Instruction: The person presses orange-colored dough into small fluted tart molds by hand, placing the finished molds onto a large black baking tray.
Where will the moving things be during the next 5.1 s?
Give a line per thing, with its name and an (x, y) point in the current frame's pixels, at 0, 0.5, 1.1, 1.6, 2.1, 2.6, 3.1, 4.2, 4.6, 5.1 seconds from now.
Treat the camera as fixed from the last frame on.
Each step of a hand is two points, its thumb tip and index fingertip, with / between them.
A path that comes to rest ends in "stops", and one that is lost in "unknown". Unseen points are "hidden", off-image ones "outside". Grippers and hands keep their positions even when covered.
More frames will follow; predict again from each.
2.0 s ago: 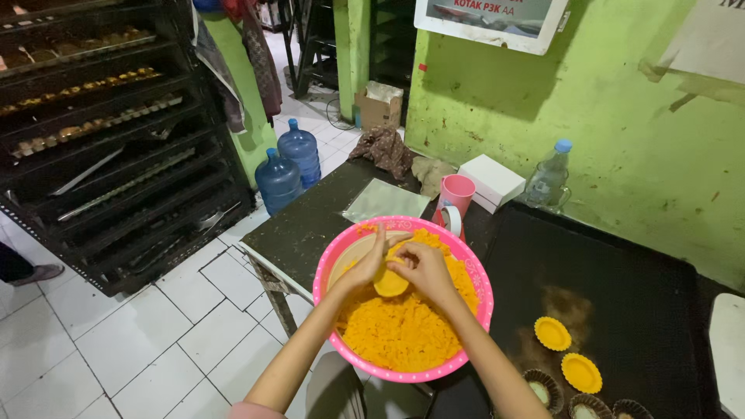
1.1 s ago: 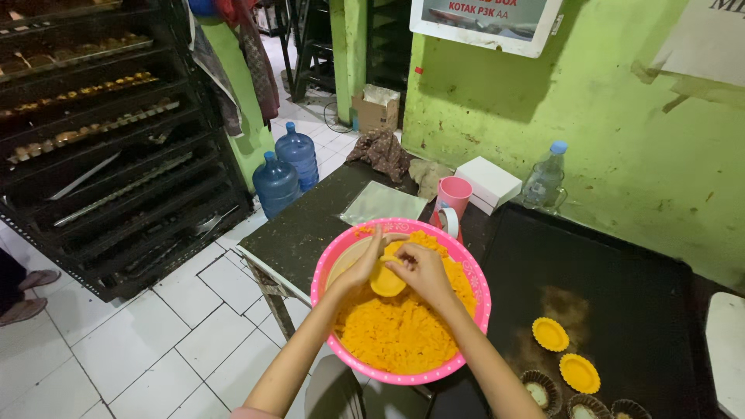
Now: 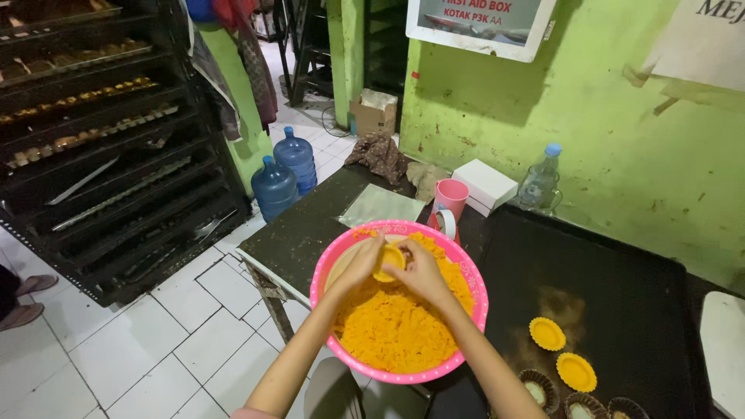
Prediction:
fluted tart mold lined with orange dough: (389, 263) (381, 266) (381, 287) (384, 286) (388, 268) (385, 264) (391, 260) (393, 260) (388, 254) (396, 271)
left hand: (391, 234)/(396, 237) (384, 223)/(397, 249) (396, 233)/(401, 262) (392, 234)/(402, 258) (390, 247)/(394, 255) (380, 233)/(390, 246) (395, 237)/(394, 238) (388, 238)/(398, 241) (382, 227)/(382, 230) (390, 242)/(393, 244)
right hand: (387, 265)/(395, 251) (398, 257)/(395, 254) (393, 269)/(392, 273) (391, 268)/(390, 273) (403, 254)/(397, 237) (393, 261)/(397, 247) (419, 235)/(411, 249) (416, 240)/(410, 257) (416, 241)/(407, 236) (392, 259)/(398, 247)

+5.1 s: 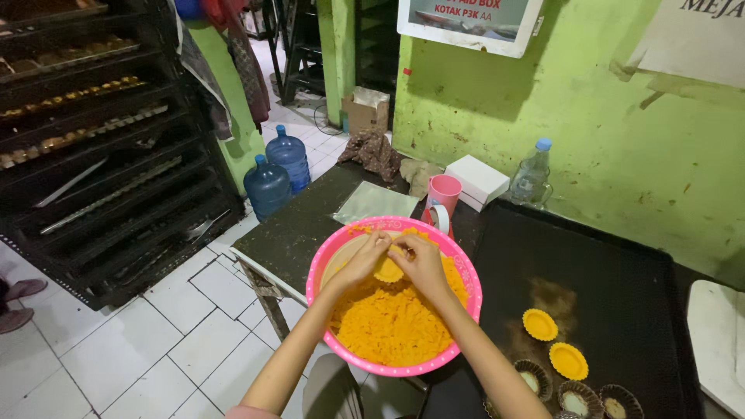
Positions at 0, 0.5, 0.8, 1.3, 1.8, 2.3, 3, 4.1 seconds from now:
fluted tart mold lined with orange dough: (389, 265) (383, 266) (380, 274) (386, 271) (404, 249) (574, 322) (579, 328) (579, 328)
fluted metal tart mold: (531, 379) (531, 379) (531, 379) (531, 379) (531, 379) (531, 379) (525, 349) (359, 238)
left hand: (383, 237)/(386, 239) (380, 227)/(394, 242) (383, 231)/(398, 238) (371, 226)/(397, 242) (375, 243)/(400, 233) (367, 221)/(395, 234) (375, 229)/(395, 240) (347, 214)/(366, 224)
right hand: (385, 254)/(391, 242) (380, 259)/(387, 248) (387, 269)/(387, 254) (400, 244)/(399, 256) (389, 263)/(396, 226) (552, 330)/(564, 305) (533, 338)/(535, 334) (399, 308)/(400, 317)

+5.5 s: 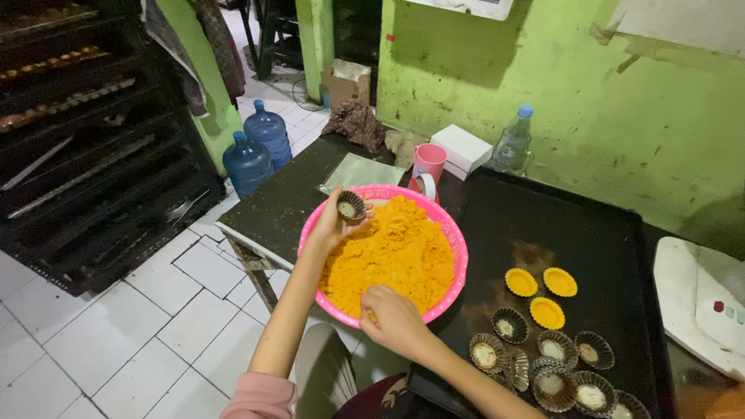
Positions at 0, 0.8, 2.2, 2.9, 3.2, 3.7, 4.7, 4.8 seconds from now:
fluted metal tart mold: (349, 207) (362, 212) (366, 208) (370, 211) (377, 216) (389, 235) (393, 225) (392, 220)
lump of orange dough: (372, 313) (407, 256) (367, 210) (368, 211) (375, 214) (387, 233) (392, 225) (392, 219)
left hand: (342, 185)/(369, 201) (356, 190)/(364, 201) (368, 189)/(367, 189) (380, 201)/(382, 196) (390, 214)/(385, 196) (395, 228)/(402, 206) (386, 217)/(387, 215) (396, 217)/(391, 211)
right hand: (363, 310)/(373, 319) (407, 238)/(396, 241) (406, 213)/(414, 190) (394, 213)/(393, 207) (397, 207)/(389, 203) (384, 221)/(381, 223) (392, 216)/(396, 211) (398, 214)/(399, 210)

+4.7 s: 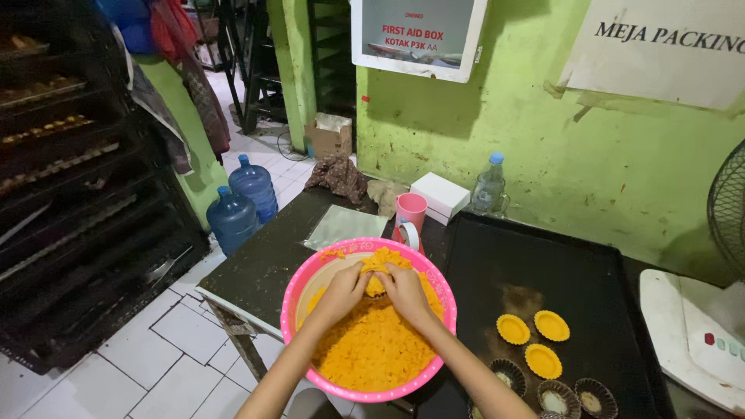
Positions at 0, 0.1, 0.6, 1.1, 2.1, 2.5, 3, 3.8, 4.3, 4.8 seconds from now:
left hand: (368, 274)/(368, 272) (377, 274)/(373, 268) (363, 275)/(369, 266) (363, 265)/(363, 258) (375, 283)/(377, 257) (368, 275)/(367, 271) (369, 277)/(372, 266) (371, 284)/(374, 261) (367, 277)/(368, 251) (367, 280)/(369, 250)

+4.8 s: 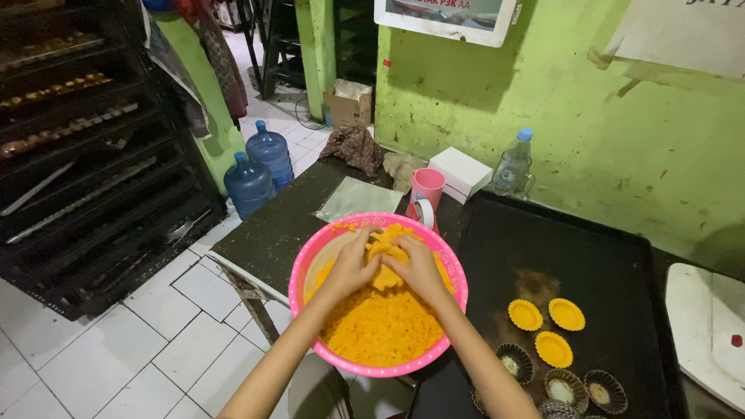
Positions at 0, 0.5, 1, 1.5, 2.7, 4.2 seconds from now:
left hand: (379, 257)/(383, 227) (382, 262)/(384, 242) (381, 272)/(383, 232) (385, 268)/(389, 249) (377, 239)/(385, 250) (383, 236)/(392, 243)
right hand: (381, 260)/(388, 244) (384, 262)/(392, 252) (389, 259)/(396, 248) (378, 259)/(383, 242) (372, 280)/(374, 247) (401, 239)/(393, 249)

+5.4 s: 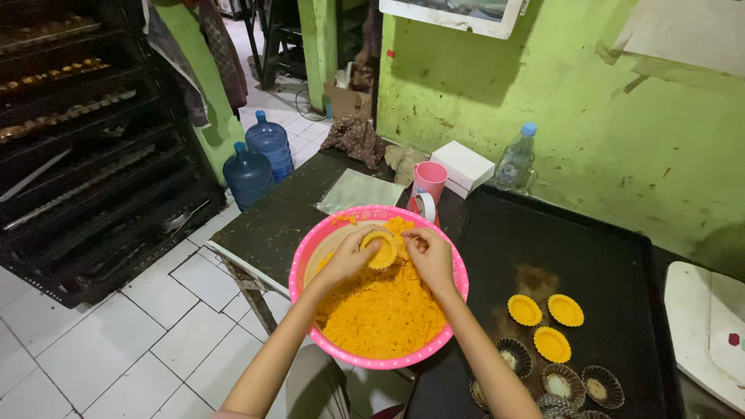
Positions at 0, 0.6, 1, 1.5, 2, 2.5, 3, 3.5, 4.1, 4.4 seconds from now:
fluted metal tart mold: (377, 249) (386, 252) (381, 265) (376, 271) (375, 278) (375, 272) (374, 283) (377, 270) stops
lump of orange dough: (377, 249) (386, 252) (381, 265) (376, 271) (375, 278) (375, 272) (374, 283) (377, 270) stops
left hand: (385, 241)/(392, 229) (386, 249)/(389, 233) (380, 235)/(385, 246) (379, 213)/(393, 233) (380, 219)/(397, 237) (367, 216)/(392, 233) (383, 226)/(396, 245) (374, 213)/(387, 229) (378, 216)/(389, 233) (375, 220)/(385, 234)
right hand: (404, 244)/(401, 237) (387, 246)/(395, 238) (378, 253)/(382, 246) (373, 259)/(379, 252) (367, 270)/(375, 258) (371, 259)/(379, 256) (367, 273)/(375, 264) (375, 258)/(385, 255) (374, 261)/(382, 256) (373, 259)/(380, 253)

